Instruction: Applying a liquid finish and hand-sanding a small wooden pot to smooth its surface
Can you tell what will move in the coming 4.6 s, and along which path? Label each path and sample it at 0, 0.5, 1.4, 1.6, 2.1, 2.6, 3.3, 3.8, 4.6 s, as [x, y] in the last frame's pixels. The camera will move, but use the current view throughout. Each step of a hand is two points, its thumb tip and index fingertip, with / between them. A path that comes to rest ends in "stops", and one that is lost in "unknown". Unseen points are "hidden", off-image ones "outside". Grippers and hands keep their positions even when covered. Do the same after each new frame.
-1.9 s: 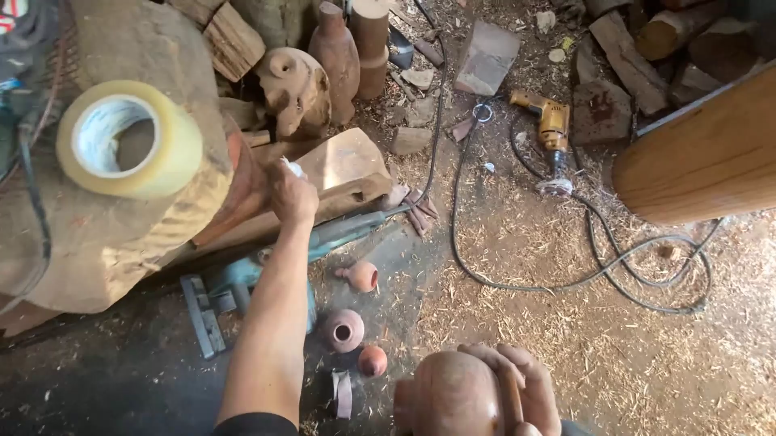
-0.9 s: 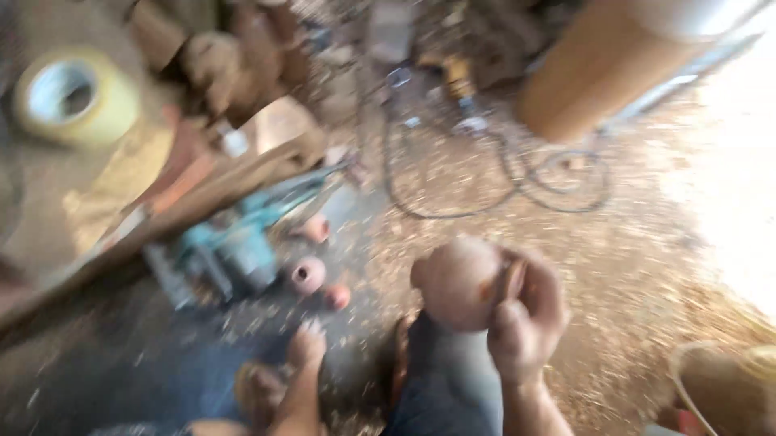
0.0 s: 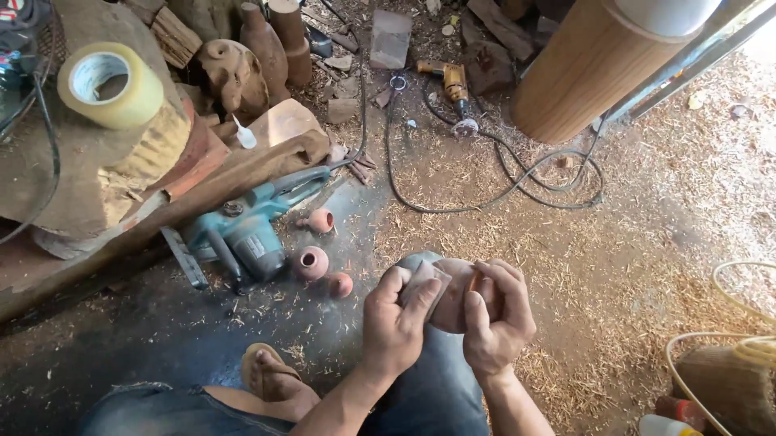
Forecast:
round wooden pot: [453, 296] [431, 276] [417, 266] [416, 259] [406, 263] [416, 264] [413, 257] [409, 258] [419, 252]
piece of sandpaper: [426, 286] [401, 249] [396, 224] [384, 249] [349, 204] [374, 237] [378, 246] [382, 228] [359, 264]
left hand: [434, 283]/[415, 302] [423, 248]/[402, 268] [411, 229]/[406, 240] [411, 247]/[408, 244] [401, 196]/[385, 212] [408, 245]/[383, 260] [414, 251]/[405, 242] [411, 217]/[400, 233] [418, 246]/[415, 237]
right hand: [476, 291]/[483, 267] [437, 280]/[454, 257] [423, 247]/[431, 232] [424, 243]/[430, 231] [423, 245]/[429, 229] [428, 242]/[430, 228] [424, 236]/[427, 227] [421, 237]/[425, 223] [437, 233]/[438, 220]

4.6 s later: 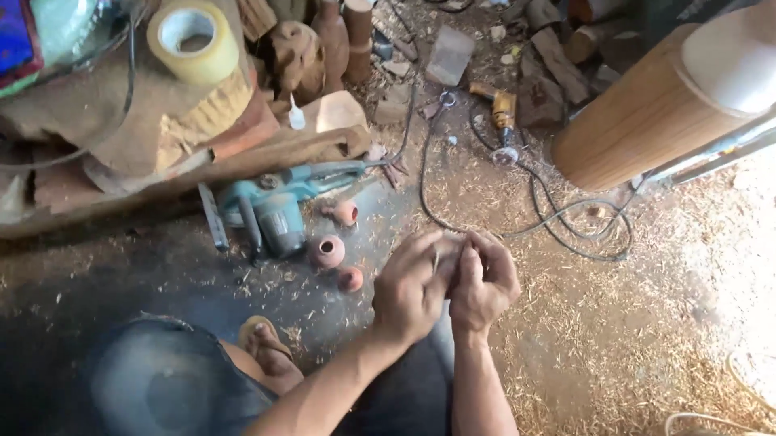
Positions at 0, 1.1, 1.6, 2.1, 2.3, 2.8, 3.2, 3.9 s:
piece of sandpaper: [440, 252] [458, 231] [427, 259] [414, 284] [410, 270] [432, 258] [423, 275] [440, 250]
left hand: [454, 257]/[452, 247] [470, 237]/[456, 237] [453, 271]/[419, 284] [419, 310]/[410, 300] [423, 260]/[393, 276] [430, 257]/[432, 253] [438, 272]/[419, 252] [447, 250]/[423, 273]
right hand: [470, 250]/[474, 237] [482, 243]/[479, 236] [473, 250]/[475, 238] [473, 273]/[479, 260] [466, 277]/[475, 261] [459, 277]/[470, 261] [464, 278]/[472, 261] [458, 258]/[465, 245]

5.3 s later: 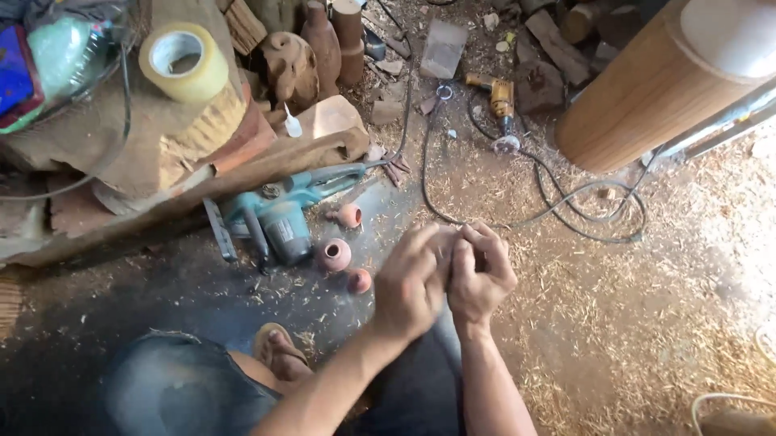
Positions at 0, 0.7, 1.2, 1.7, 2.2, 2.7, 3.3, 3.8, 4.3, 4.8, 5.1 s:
round wooden pot: [445, 258] [448, 262] [446, 262] [440, 261] [463, 268] [445, 283] [463, 288] [465, 284] [465, 271] [465, 266] [462, 260]
piece of sandpaper: [438, 245] [440, 235] [435, 249] [421, 221] [451, 234] [427, 237] [448, 264] [455, 256] [458, 242] [449, 228] [445, 246]
left hand: [438, 255]/[439, 261] [446, 233]/[433, 235] [448, 257]/[440, 258] [433, 219]/[431, 229] [458, 239]/[444, 263] [435, 238]/[421, 263] [448, 268]/[454, 271] [457, 256]/[447, 275] [456, 246]/[448, 260] [455, 245]/[454, 245] [466, 264]/[454, 267]
right hand: [463, 241]/[464, 231] [464, 244]/[466, 234] [464, 241]/[466, 232] [468, 245]/[469, 233] [482, 250]/[480, 242] [472, 292]/[475, 250] [470, 284]/[481, 269] [476, 284]/[478, 271] [471, 269]/[478, 255] [468, 259]/[475, 248] [479, 276]/[495, 244]

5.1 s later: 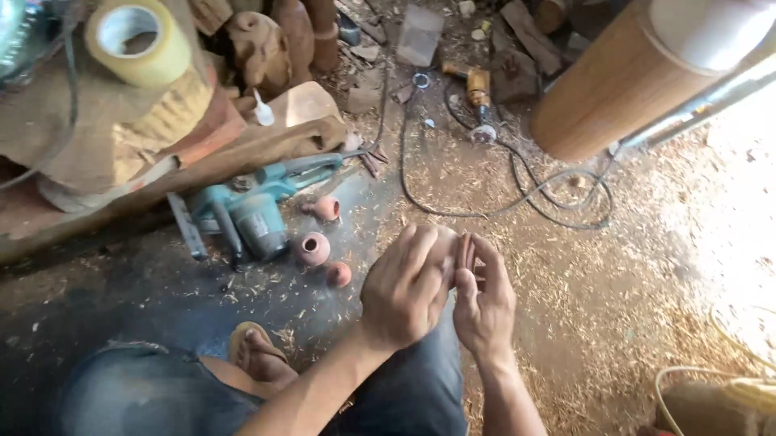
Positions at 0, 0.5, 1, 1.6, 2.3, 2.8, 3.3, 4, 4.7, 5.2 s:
round wooden pot: [445, 257] [459, 272] [458, 277] [457, 291] [454, 284] [461, 291] [465, 290] [460, 269] [477, 280] [474, 273]
piece of sandpaper: [429, 245] [452, 240] [448, 252] [444, 259] [438, 268] [385, 270] [440, 272] [440, 267] [440, 264] [426, 298]
left hand: [451, 263]/[439, 266] [458, 243]/[439, 264] [455, 255]/[450, 264] [463, 246]/[448, 268] [445, 281]/[449, 257] [387, 244]/[379, 270] [455, 278]/[429, 281] [472, 285]/[457, 281] [448, 264]/[440, 264] [431, 293]/[435, 295]
right hand: [464, 273]/[477, 239] [448, 298]/[472, 242] [454, 306]/[464, 252] [452, 318]/[469, 276] [450, 311]/[464, 266] [470, 333]/[498, 270] [446, 344]/[465, 245] [436, 318]/[438, 234] [486, 279]/[495, 252] [493, 259]/[496, 245]

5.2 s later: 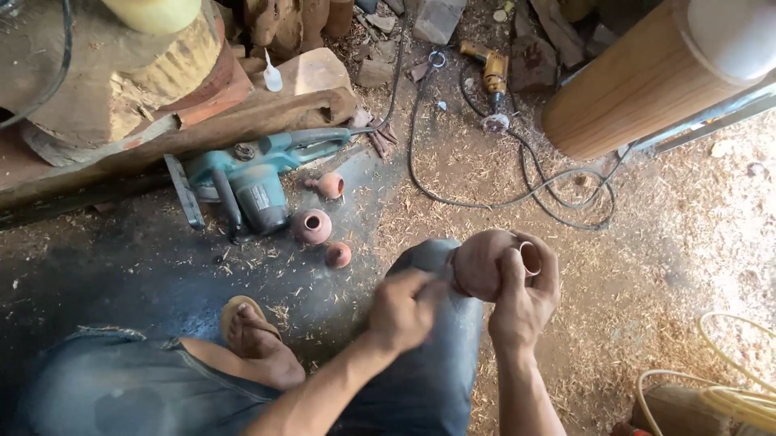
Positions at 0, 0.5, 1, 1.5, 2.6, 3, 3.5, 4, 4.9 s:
round wooden pot: [489, 265] [526, 296] [538, 306] [520, 280] [510, 275] [498, 270] [497, 285] [494, 272] [498, 267]
piece of sandpaper: [436, 286] [482, 278] [462, 318] [473, 276] [461, 280] [466, 248] [485, 245] [456, 268] [457, 265]
left hand: [443, 282]/[446, 284] [491, 273]/[498, 264] [460, 319]/[472, 315] [477, 275]/[477, 280] [465, 276]/[461, 287] [472, 245]/[466, 252] [489, 244]/[480, 251] [459, 278]/[458, 281] [453, 279]/[456, 275]
right hand: [511, 253]/[514, 238] [548, 288]/[553, 260] [572, 299]/[572, 283] [537, 277]/[541, 256] [530, 265]/[521, 248] [523, 249]/[522, 242] [493, 290]/[521, 253] [505, 259]/[512, 245] [510, 264]/[524, 243]

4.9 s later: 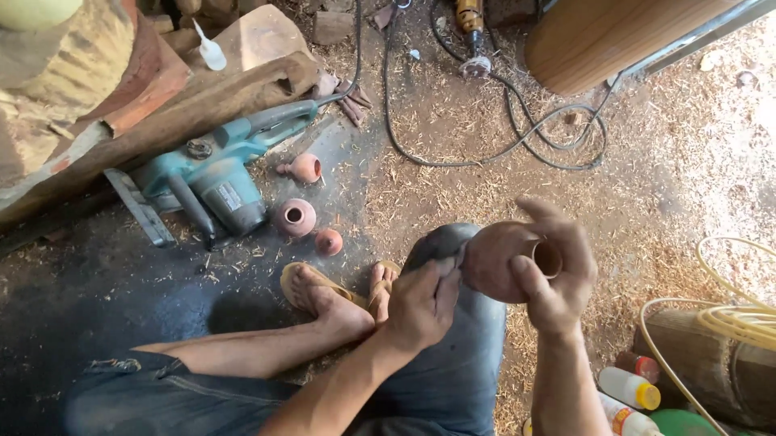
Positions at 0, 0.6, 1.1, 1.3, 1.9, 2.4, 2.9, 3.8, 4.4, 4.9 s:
round wooden pot: [504, 260] [497, 267] [500, 263] [508, 257] [503, 258] [509, 257] [515, 271] [511, 265] [502, 266] [505, 284]
piece of sandpaper: [457, 258] [463, 232] [467, 235] [457, 317] [470, 312] [460, 323] [471, 333] [485, 252] [460, 220] [469, 277]
left hand: [455, 275]/[457, 269] [471, 230]/[444, 261] [469, 236]/[462, 250] [456, 331]/[468, 321] [470, 321]/[485, 304] [466, 326]/[476, 321] [477, 335]/[455, 354] [502, 269]/[480, 260] [468, 213]/[452, 237] [478, 279]/[472, 255]
right hand: [519, 259]/[530, 229] [516, 287]/[526, 229] [522, 240]/[520, 225] [551, 232]/[540, 218] [535, 241]/[532, 220] [540, 238]/[541, 216] [557, 247]/[542, 230] [500, 275]/[524, 221] [477, 303]/[520, 245] [507, 326]/[487, 247]

